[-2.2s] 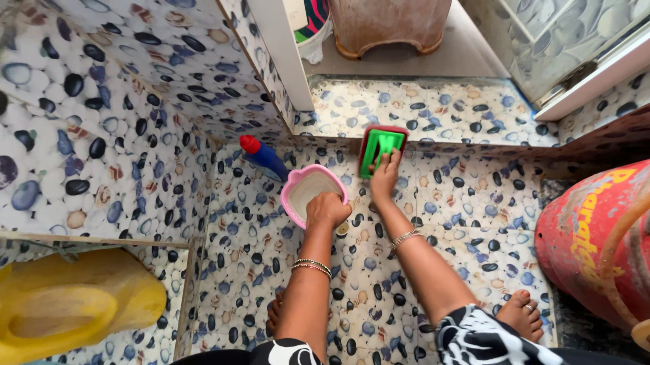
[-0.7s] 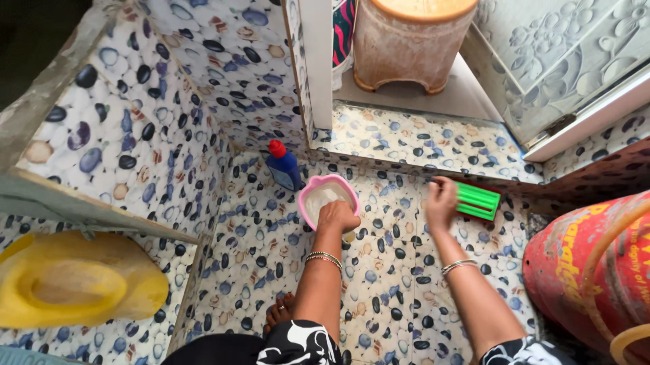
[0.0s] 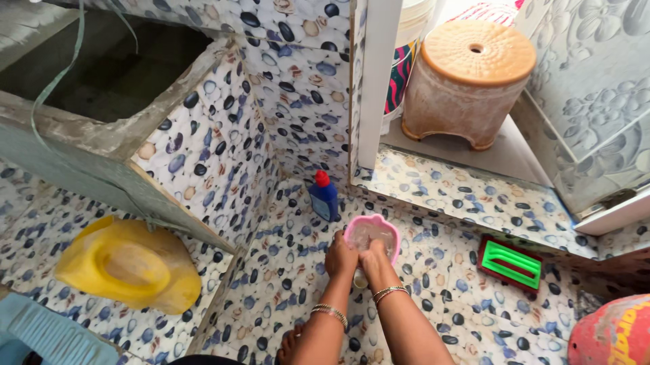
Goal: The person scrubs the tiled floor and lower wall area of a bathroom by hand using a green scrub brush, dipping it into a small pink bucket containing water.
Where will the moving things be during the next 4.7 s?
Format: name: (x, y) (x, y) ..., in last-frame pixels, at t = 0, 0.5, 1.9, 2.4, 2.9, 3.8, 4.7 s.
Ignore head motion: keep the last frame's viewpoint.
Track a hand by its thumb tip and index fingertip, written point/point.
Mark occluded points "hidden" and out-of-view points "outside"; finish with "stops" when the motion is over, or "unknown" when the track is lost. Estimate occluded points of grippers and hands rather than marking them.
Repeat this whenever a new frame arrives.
pink and white plastic mug: (372, 239) (375, 238) (386, 234) (386, 235) (392, 236) (426, 238) (494, 271)
left hand: (350, 240)/(341, 232) (351, 237)/(350, 226) (365, 235)/(359, 221) (365, 232)/(365, 220) (373, 233)/(372, 224) (401, 227)/(402, 216) (467, 255)/(470, 243)
right hand: (365, 226)/(359, 226) (411, 105)/(403, 99) (389, 229)/(387, 227) (413, 159)/(415, 161) (413, 226)/(411, 226) (576, 190)/(566, 190) outside

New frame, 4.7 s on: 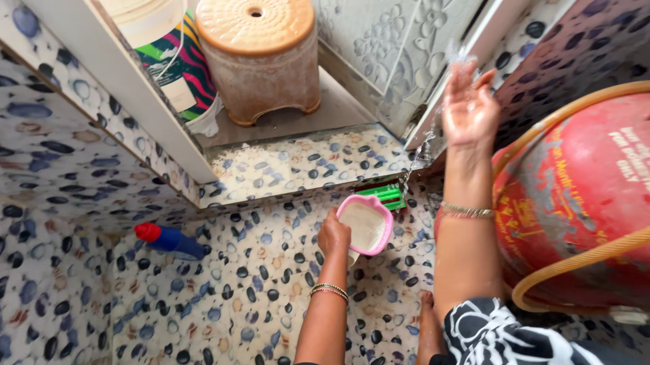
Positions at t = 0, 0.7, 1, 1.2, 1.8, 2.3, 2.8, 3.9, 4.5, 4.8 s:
green scrub brush: (383, 198) (383, 198) (383, 198) (383, 198) (383, 198) (383, 198) (374, 217) (340, 156) (316, 155) (362, 147)
pink and white plastic mug: (365, 225) (363, 222) (364, 226) (363, 226) (364, 229) (354, 232) (302, 243) stops
left hand: (338, 224)/(336, 212) (342, 227)/(337, 216) (339, 225)/(337, 213) (337, 225)/(337, 215) (342, 227)/(339, 216) (328, 231)/(327, 216) (274, 240)/(274, 224) (271, 239)/(269, 226) stops
right hand: (482, 84)/(487, 75) (365, 199)/(364, 199) (446, 106)/(441, 97) (462, 116)/(460, 108) (369, 199)/(376, 200) (388, 165)/(385, 168) (373, 211)/(377, 198) (346, 148)/(347, 146) (317, 148)/(323, 142) (368, 137)/(371, 134)

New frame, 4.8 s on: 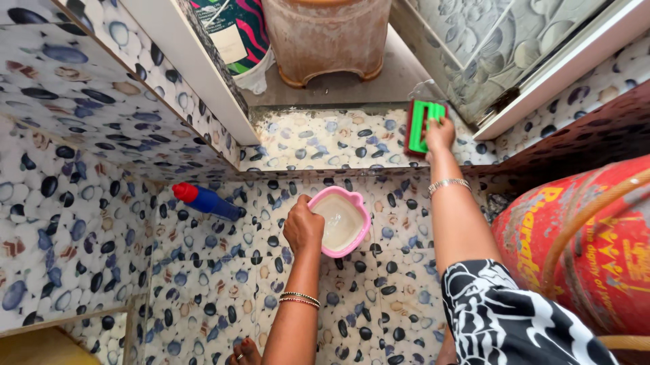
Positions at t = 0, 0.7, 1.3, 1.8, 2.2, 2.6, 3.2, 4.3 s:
green scrub brush: (426, 128) (335, 162) (471, 170) (441, 208) (441, 215) (432, 213) stops
pink and white plastic mug: (338, 222) (336, 223) (337, 220) (338, 219) (345, 217) (388, 262) (425, 211) (391, 187)
left hand: (307, 214)/(309, 203) (308, 216)/(307, 205) (307, 215)/(306, 204) (311, 213)/(308, 199) (330, 232)/(313, 224) (419, 230)/(406, 226) (441, 186)/(424, 155) (411, 172)/(403, 146)
right hand: (432, 116)/(435, 112) (343, 159)/(348, 149) (483, 161)/(486, 159) (447, 198)/(460, 190) (431, 215)/(426, 210) (428, 236)/(418, 234) (531, 129)/(527, 121) (517, 147)/(516, 143)

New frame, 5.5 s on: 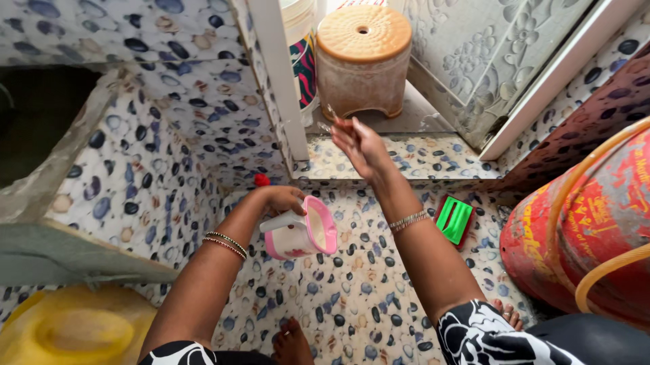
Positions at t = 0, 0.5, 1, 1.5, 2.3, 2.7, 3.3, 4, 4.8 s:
pink and white plastic mug: (301, 230) (275, 232) (221, 253) (232, 273) outside (149, 361) (122, 348) (65, 268) (22, 162)
left hand: (304, 214)/(310, 204) (288, 206)/(283, 208) (224, 232)/(225, 228) (239, 239)/(231, 229) (94, 341)/(89, 318) (169, 311)/(154, 311) (107, 308)/(94, 306) outside (44, 174)/(23, 165)
right hand: (357, 121)/(342, 125) (327, 212)/(329, 211) (281, 115)/(269, 109) (286, 230)/(286, 231) (237, 249)/(228, 253) (217, 281)/(210, 287) (156, 204)/(141, 217) (206, 243)/(201, 228) (12, 175)/(1, 174)

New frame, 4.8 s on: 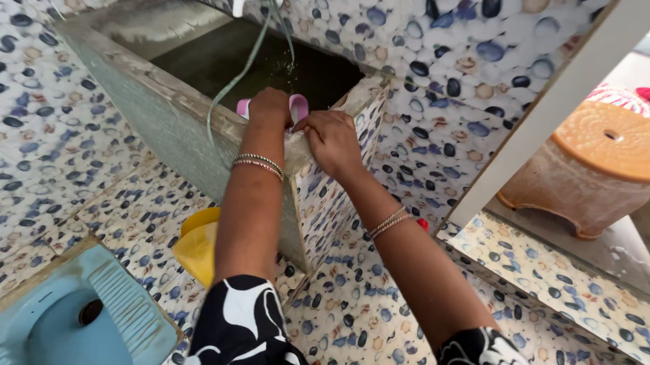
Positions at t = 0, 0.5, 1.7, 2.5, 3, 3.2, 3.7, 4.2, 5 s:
pink and white plastic mug: (284, 109) hidden (312, 78) (407, 324) (424, 317) (433, 309) (439, 307) stops
left hand: (288, 125)/(281, 111) (301, 126)/(293, 126) (271, 35)/(272, 29) (395, 294)/(392, 276) (417, 300)/(414, 280) (411, 291)/(408, 283) (316, 316)/(321, 299) outside outside/(343, 357)
right hand: (307, 129)/(300, 124) (304, 131)/(297, 130) (329, 223)/(337, 191) (445, 312)/(445, 310) (443, 323)/(440, 316) (503, 348)/(508, 341) outside (474, 359)/(487, 334) outside

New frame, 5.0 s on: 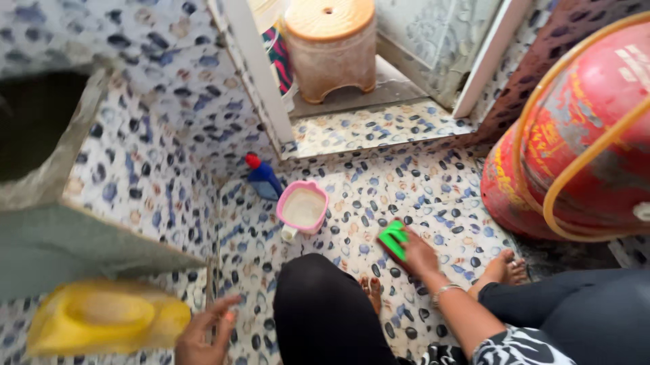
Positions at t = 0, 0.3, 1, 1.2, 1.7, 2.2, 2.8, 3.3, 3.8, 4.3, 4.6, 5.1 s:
green scrub brush: (397, 243) (470, 259) (460, 193) (431, 192) (438, 167) (415, 161) (457, 143) (438, 147) (431, 173) (453, 190) (459, 181) (493, 220)
left hand: (234, 305)/(237, 294) (291, 222)/(299, 204) (403, 204)/(411, 200) (391, 207)/(398, 204) (425, 214)/(439, 199) (427, 199)/(432, 187) (430, 176)/(425, 165) (439, 183)/(429, 172) (423, 187)/(424, 181) (446, 201)/(439, 205) (457, 194)/(450, 199) (490, 233)/(479, 238)
right hand: (407, 241)/(405, 227) (465, 249)/(481, 239) (454, 199)/(462, 188) (420, 209)/(427, 198) (430, 177)/(438, 169) (412, 175)/(417, 162) (459, 158)/(453, 158) (440, 160)/(437, 160) (416, 193)/(420, 186) (440, 205)/(445, 203) (452, 200)/(457, 192) (487, 242)/(490, 228)

